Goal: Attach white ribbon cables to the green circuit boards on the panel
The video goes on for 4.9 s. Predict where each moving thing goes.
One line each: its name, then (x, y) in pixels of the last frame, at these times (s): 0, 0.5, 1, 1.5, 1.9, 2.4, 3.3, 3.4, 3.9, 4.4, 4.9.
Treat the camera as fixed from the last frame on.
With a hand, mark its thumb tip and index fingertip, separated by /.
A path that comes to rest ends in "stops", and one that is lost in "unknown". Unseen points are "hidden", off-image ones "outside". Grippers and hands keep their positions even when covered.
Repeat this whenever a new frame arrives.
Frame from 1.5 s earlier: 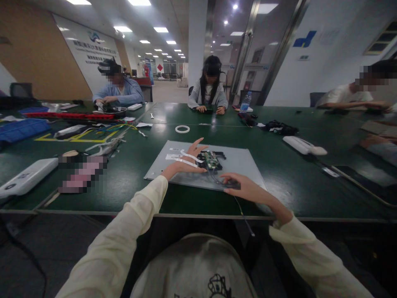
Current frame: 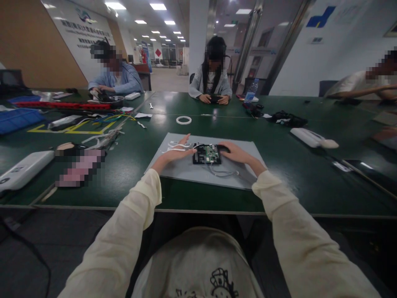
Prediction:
green circuit board in black frame with cables: (208, 154) (207, 155) (211, 156) (211, 157) (210, 157) (209, 156) (207, 155) (207, 156) (205, 153) (218, 137) (216, 146)
white adhesive strip: (179, 145) (179, 149) (189, 153) (189, 153) (189, 153) (188, 153) (176, 144) (177, 144) (176, 144) (171, 141) (187, 155)
white adhesive strip: (174, 149) (175, 154) (183, 159) (183, 159) (183, 159) (183, 159) (174, 152) (174, 152) (173, 152) (170, 149) (181, 159)
left hand: (194, 151)/(190, 134) (196, 155)/(193, 138) (202, 167)/(206, 153) (201, 166)/(205, 153) (200, 166)/(204, 153) (200, 166)/(205, 153) (186, 144)/(188, 134) (187, 145)/(189, 136) (185, 144)/(188, 138) (182, 138)/(183, 134) (200, 168)/(200, 144)
right hand: (221, 151)/(216, 145) (224, 151)/(219, 147) (234, 159)/(228, 150) (244, 174)/(232, 172) (244, 172)/(232, 170) (217, 148)/(212, 144) (222, 151)/(214, 147) (221, 152)/(214, 147) (221, 151)/(216, 146) (229, 145)/(231, 141) (226, 155)/(230, 151)

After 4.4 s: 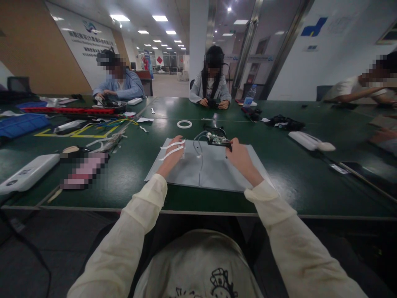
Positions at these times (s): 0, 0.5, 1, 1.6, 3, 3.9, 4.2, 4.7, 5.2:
green circuit board in black frame with cables: (218, 141) (216, 148) (214, 153) (214, 154) (214, 157) stops
white adhesive strip: (173, 144) (188, 158) (175, 149) (166, 146) (200, 150) (202, 156) stops
white adhesive strip: (172, 151) (182, 162) (168, 153) (156, 151) (195, 156) (196, 161) stops
left hand: (184, 142)/(184, 137) (201, 170)/(200, 147) (182, 161)/(191, 150) (180, 150)/(181, 151) (212, 156)/(215, 149) (210, 158)/(215, 153) stops
right hand: (229, 148)/(230, 144) (226, 157)/(229, 153) (222, 161)/(228, 157) (223, 163)/(228, 159) (234, 150)/(232, 151) (230, 158)/(227, 159) (233, 153)/(229, 154) (232, 154)/(228, 154) (240, 148)/(239, 147)

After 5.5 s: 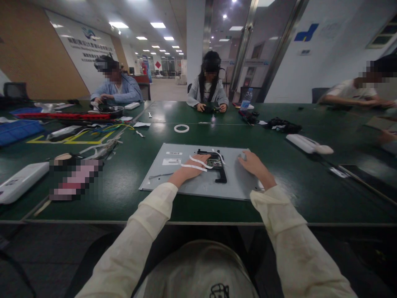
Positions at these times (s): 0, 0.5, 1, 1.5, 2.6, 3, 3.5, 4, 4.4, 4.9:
white adhesive strip: (200, 161) (202, 164) (202, 164) (200, 160) (203, 153) (203, 152) (202, 153) (203, 154) stops
white adhesive strip: (194, 167) (194, 168) (194, 169) (194, 167) (200, 159) stops
left hand: (206, 164)/(211, 157) (206, 164)/(209, 159) (204, 165)/(207, 161) (204, 162)/(206, 158) (210, 157)/(212, 154) (209, 154)/(211, 150) (210, 154)/(210, 150) (209, 156)/(211, 153) stops
right hand: (240, 159)/(242, 153) (232, 159)/(233, 153) (232, 158)/(232, 153) (226, 158)/(226, 151) (224, 156)/(220, 154) (221, 157)/(216, 156) (219, 160)/(213, 159) (222, 160)/(217, 158) stops

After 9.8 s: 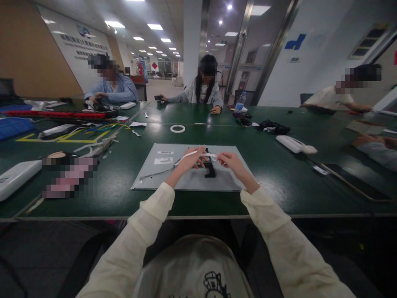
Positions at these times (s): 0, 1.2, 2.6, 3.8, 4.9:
white adhesive strip: (210, 156) (212, 169) hidden hidden (216, 170)
white adhesive strip: (187, 155) (196, 171) (191, 171) hidden (169, 166)
left hand: (205, 147)/(207, 153) (207, 169)/(206, 166) (202, 168)/(201, 166) (175, 167)/(180, 163) (174, 151)/(179, 157)
right hand: (218, 155)/(219, 161) (215, 168)/(221, 172) (209, 175)/(201, 172) (191, 151)/(189, 151) (187, 149)/(183, 148)

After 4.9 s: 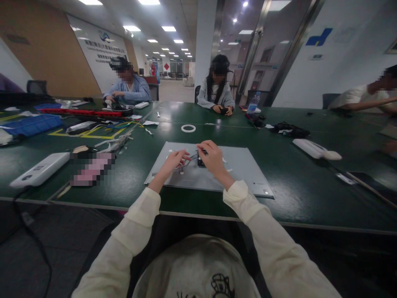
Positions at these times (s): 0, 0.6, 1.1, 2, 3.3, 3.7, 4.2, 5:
white adhesive strip: (181, 164) (181, 158) (186, 158) stops
left hand: (186, 150)/(190, 156) (178, 146)/(179, 147) (183, 148)/(185, 151) (186, 154)/(185, 156) (187, 160)/(186, 156) (187, 160)/(185, 157) (186, 158)/(185, 156) (181, 154)/(182, 153)
right hand: (199, 148)/(195, 148) (197, 158)/(188, 154) (188, 163)/(187, 168) (190, 167)/(187, 165) (189, 173)/(185, 170) (189, 175)/(185, 171) (189, 173)/(185, 170) (178, 188)/(172, 177)

